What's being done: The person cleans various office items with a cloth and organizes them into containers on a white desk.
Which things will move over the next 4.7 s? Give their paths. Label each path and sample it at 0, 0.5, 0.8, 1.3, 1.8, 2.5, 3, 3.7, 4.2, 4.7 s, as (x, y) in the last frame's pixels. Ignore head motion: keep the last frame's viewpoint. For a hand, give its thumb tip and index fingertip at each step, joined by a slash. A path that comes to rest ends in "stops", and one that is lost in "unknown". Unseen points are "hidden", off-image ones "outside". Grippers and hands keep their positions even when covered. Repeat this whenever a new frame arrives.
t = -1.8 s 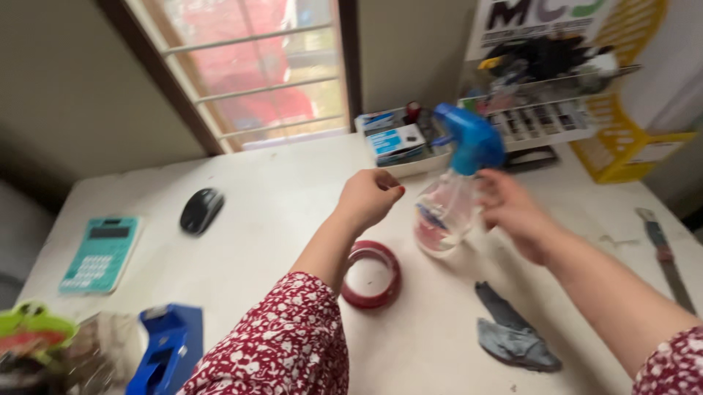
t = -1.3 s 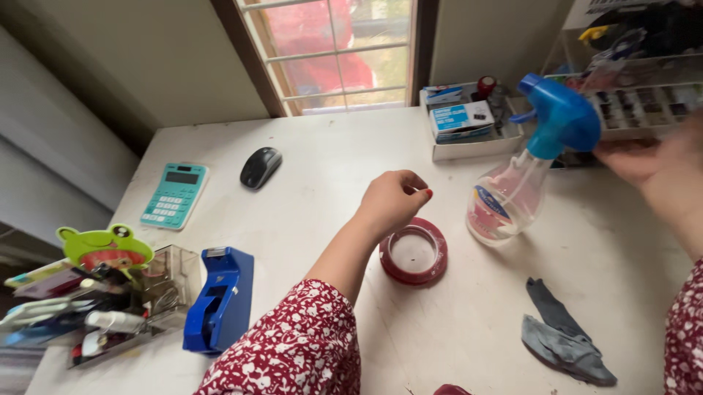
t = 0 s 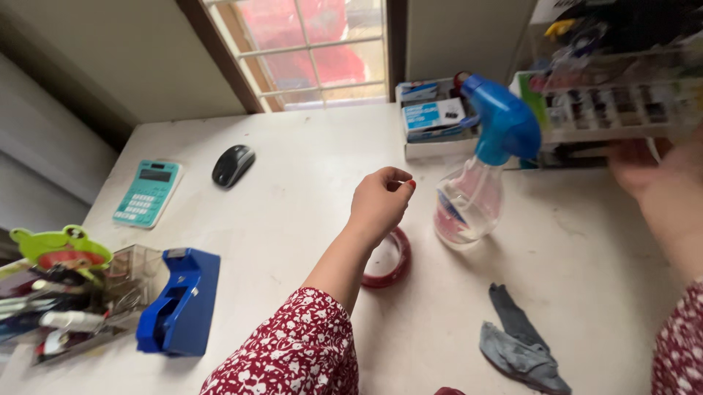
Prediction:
clear spray bottle with blue trigger: (477, 184) (477, 184) (477, 184) (477, 184) (546, 185) (530, 193) stops
red tape roll: (383, 257) (383, 257) (383, 257) (383, 257) (386, 252) (414, 219) (473, 206) (433, 116) (434, 39) hidden
small blue and white staple box: (420, 92) (420, 92) (420, 92) (420, 92) (420, 92) (420, 92) (420, 92) (420, 92) (423, 91) (405, 100)
left hand: (410, 185)/(408, 182) (425, 188)/(419, 180) (425, 185)/(421, 176) (411, 199)/(410, 180) (412, 268)/(366, 207) (434, 262)/(395, 180) (458, 192)/(456, 174) (397, 117)/(404, 117) (402, 94)/(409, 86) (392, 115)/(388, 94)
right hand: (655, 131)/(631, 138) (663, 156)/(647, 159) (662, 163)/(651, 163) (520, 208)/(542, 166) (522, 203)/(575, 166) (566, 239)/(570, 239) (482, 200)/(488, 188) (452, 109)/(453, 98) (458, 37)/(458, 20) unknown

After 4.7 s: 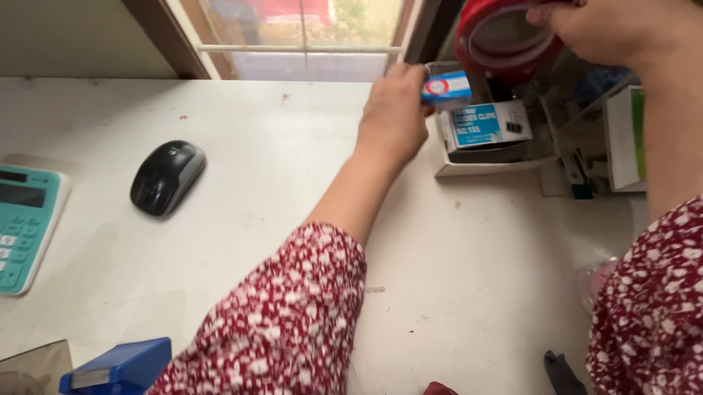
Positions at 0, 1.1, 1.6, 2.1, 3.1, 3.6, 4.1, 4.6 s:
red tape roll: hidden (485, 50) (486, 78) stops
small blue and white staple box: (445, 88) (486, 86) (487, 96) (503, 120) (507, 140) stops
black computer mouse: (167, 177) (167, 177) (167, 177) (167, 177) (167, 177) (167, 177) (167, 177) (224, 183)
left hand: (424, 111)/(423, 77) (460, 97)/(469, 62) (464, 113)/(465, 76) (477, 136)/(480, 97) (468, 175)/(461, 104) (369, 283)/(335, 220) (197, 221)/(142, 172) (254, 193)/(201, 181)

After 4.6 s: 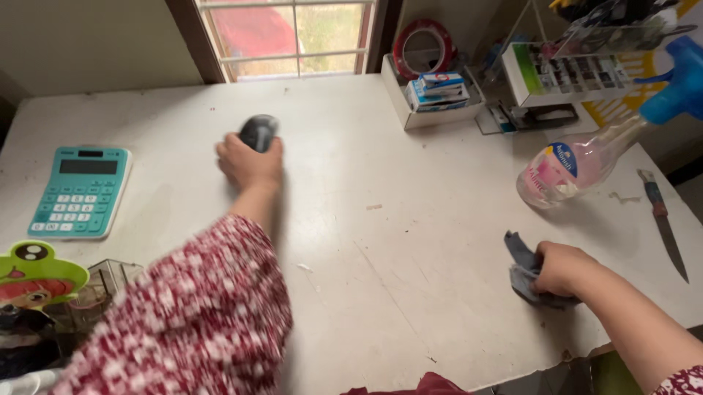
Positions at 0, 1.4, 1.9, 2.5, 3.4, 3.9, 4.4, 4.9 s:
black computer mouse: (257, 134) hidden (422, 133) (414, 134) (416, 114) (416, 164) (377, 152) (461, 162)
gray cloth: (529, 274) (400, 114) (434, 109) (453, 100) (429, 147) (424, 102) (425, 155) (470, 206)
left hand: (278, 143)/(238, 138) (368, 108)/(417, 90) (398, 109)/(447, 94) (393, 107)/(425, 86) (383, 105)/(429, 93) (372, 142)/(398, 127) (356, 126)/(371, 130) (472, 118)/(413, 141)
right hand: (535, 285)/(542, 259) (445, 144)/(434, 118) (484, 132)/(470, 107) (482, 143)/(475, 122) (482, 174)/(472, 135) (437, 82)/(412, 101) (442, 173)/(426, 141) (480, 203)/(471, 184)

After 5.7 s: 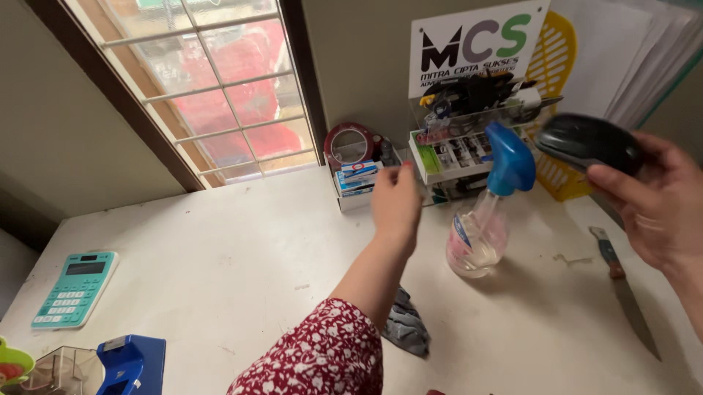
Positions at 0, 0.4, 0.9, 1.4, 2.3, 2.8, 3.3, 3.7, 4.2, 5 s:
gray cloth: (405, 324) (405, 324) (405, 324) (405, 324) (405, 324) (393, 319) (268, 316) (228, 327) (275, 299) (377, 292)
blue tape dispenser: (132, 368) (132, 368) (132, 368) (132, 368) (132, 368) (150, 366) (209, 362) (247, 359) (280, 343) (320, 274)
left hand: (410, 163)/(411, 171) (423, 214)/(421, 217) (438, 206)/(430, 197) (443, 207)/(443, 193) (263, 279)/(240, 261) outside (167, 387)/outside (199, 387)/(193, 387) (245, 367)/(235, 360) (299, 313)/(280, 281)
right hand: (596, 174)/(620, 141) (521, 211)/(523, 198) (491, 187)/(491, 179) (480, 182)/(479, 175) (524, 247)/(521, 242) (398, 329)/(410, 303) (274, 312)/(276, 300) (235, 335)/(233, 303) (289, 312)/(286, 292) (380, 302)/(364, 279)

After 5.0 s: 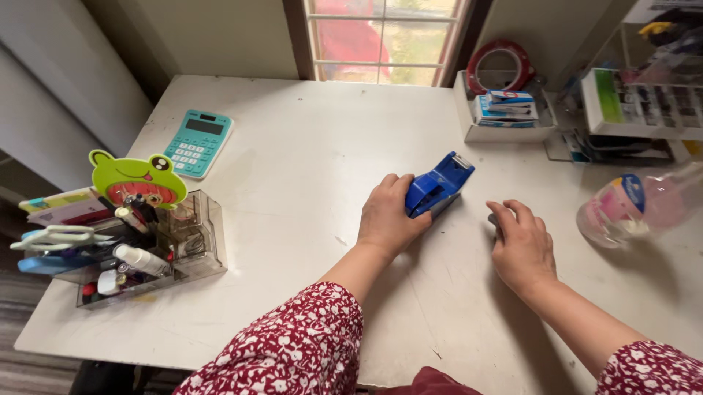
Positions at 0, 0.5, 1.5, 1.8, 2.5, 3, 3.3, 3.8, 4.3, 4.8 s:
gray cloth: (495, 223) (506, 234) (506, 234) (506, 234) (506, 234) (506, 234) (506, 234) (506, 234) (506, 234) (512, 237)
blue tape dispenser: (438, 187) (421, 189) stops
clear desk organizer with frog decoration: (134, 244) (134, 244) (153, 230) (186, 207) (415, 81) (423, 90) (430, 87) (426, 79) (408, 72) (408, 72)
teal calculator: (198, 144) (198, 144) (198, 144) (198, 144) (198, 144) (198, 144) (198, 144) (198, 144) (198, 144) (239, 133)
left hand: (427, 215)/(412, 178) (390, 203)/(378, 166) outside/(90, 215) (16, 163)/(123, 176) (334, 24)/(358, 58) (369, 32)/(377, 73) (375, 30)/(371, 72) (371, 30)/(365, 68) (242, 145)/(177, 109) (243, 122)/(248, 144)
right hand: (500, 232)/(490, 205) (428, 160)/(443, 125) (207, 222)/(221, 210) (258, 191)/(261, 182) (460, 86)/(463, 86) (469, 83)/(473, 84) (479, 80)/(482, 69) (472, 73)/(475, 57) (522, 195)/(525, 189) (510, 233)/(522, 227)

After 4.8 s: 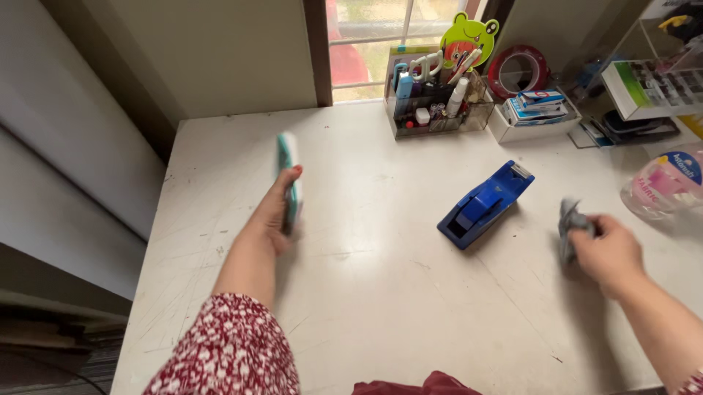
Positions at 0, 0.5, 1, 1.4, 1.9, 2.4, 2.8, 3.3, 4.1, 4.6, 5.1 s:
gray cloth: (572, 230) (370, 141) (414, 101) (334, 137) (421, 191) (410, 275) stops
blue tape dispenser: (484, 205) (484, 205) (484, 205) (484, 205) (484, 205) (484, 205) (453, 197) (386, 135) (379, 122) (363, 113) (363, 116)
teal calculator: (289, 183) (351, 170) (375, 174) (368, 155) (339, 208) (327, 230) (326, 232) (325, 229) (321, 228) (319, 226) (314, 200)
left hand: (300, 173)/(291, 192) (330, 141)/(399, 151) (351, 150)/(391, 185) (379, 150)/(382, 138) (341, 204)/(321, 195) (325, 228)/(306, 220) (317, 229)/(298, 215) (311, 232)/(298, 214) (307, 234)/(290, 209) (302, 225)/(285, 205) (288, 191)/(285, 184)
right hand: (571, 228)/(577, 219) (376, 181)/(369, 157) (413, 101)/(404, 73) (344, 155)/(326, 121) (427, 191)/(418, 184) (494, 219)/(457, 185) (447, 206)/(451, 177) (368, 123)/(402, 110) (376, 133)/(398, 106) (367, 142)/(379, 112) (364, 146)/(379, 127)

